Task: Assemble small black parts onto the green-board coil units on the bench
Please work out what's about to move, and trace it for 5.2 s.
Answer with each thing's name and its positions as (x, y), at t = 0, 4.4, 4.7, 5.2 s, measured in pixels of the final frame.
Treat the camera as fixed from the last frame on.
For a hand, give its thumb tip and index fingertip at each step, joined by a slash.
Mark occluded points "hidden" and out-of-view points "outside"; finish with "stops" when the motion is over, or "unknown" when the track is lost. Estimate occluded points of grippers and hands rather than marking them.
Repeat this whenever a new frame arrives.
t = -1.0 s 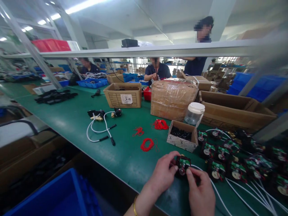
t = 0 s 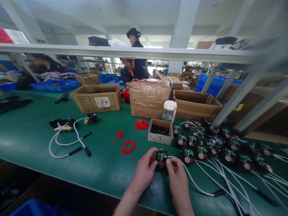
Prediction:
black coil unit with green board and white cable: (162, 159) (175, 152) stops
black coil unit with green board and white cable: (93, 118) (159, 161) (159, 164) (162, 165)
left hand: (155, 164)/(159, 151) (160, 172)/(155, 151) (159, 178)/(155, 153) (161, 175)/(161, 153)
right hand: (169, 160)/(169, 160) (187, 180)/(183, 180) (186, 182)/(183, 180) (169, 173)/(165, 160)

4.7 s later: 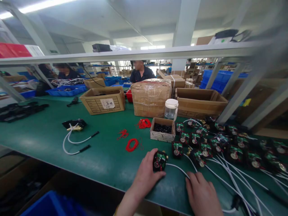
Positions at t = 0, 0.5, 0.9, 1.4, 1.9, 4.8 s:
left hand: (161, 174)/(157, 150) (163, 171)/(162, 150) (164, 168)/(164, 150) (141, 154)/(143, 151) (140, 146)/(142, 149) unknown
right hand: (188, 179)/(185, 178) (171, 170)/(167, 157) (172, 165)/(167, 155) stops

